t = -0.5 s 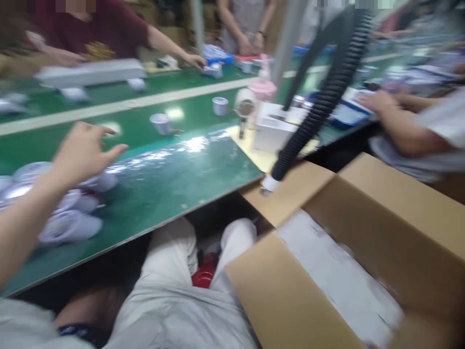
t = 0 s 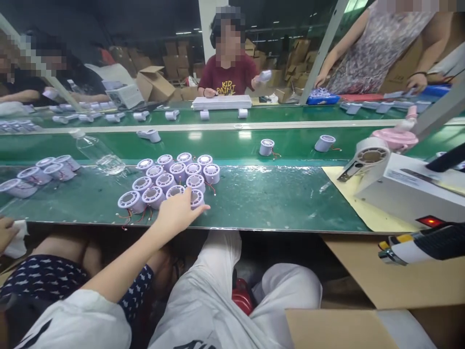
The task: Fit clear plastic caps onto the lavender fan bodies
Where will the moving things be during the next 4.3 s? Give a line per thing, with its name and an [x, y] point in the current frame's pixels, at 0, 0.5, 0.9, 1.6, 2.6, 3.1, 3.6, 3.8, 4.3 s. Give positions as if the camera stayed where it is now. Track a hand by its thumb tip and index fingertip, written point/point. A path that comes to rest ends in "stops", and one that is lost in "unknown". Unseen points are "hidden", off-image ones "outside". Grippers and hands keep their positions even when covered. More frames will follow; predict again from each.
lavender fan body: [194, 200] [256, 257] [281, 291] [293, 291] [298, 315] [299, 319] [298, 321] [299, 313] [302, 317]
clear plastic cap: hidden [363, 345] [313, 307] [312, 303] [321, 333] [321, 338] [321, 340] [322, 332] [323, 335]
left hand: [204, 205]/[188, 196] [262, 237]/[268, 251] [299, 295]/[299, 299] [293, 316]/[302, 274] outside/[316, 297] outside/[319, 303] outside/[318, 308] [294, 346]/[314, 298] [287, 343]/[312, 286]

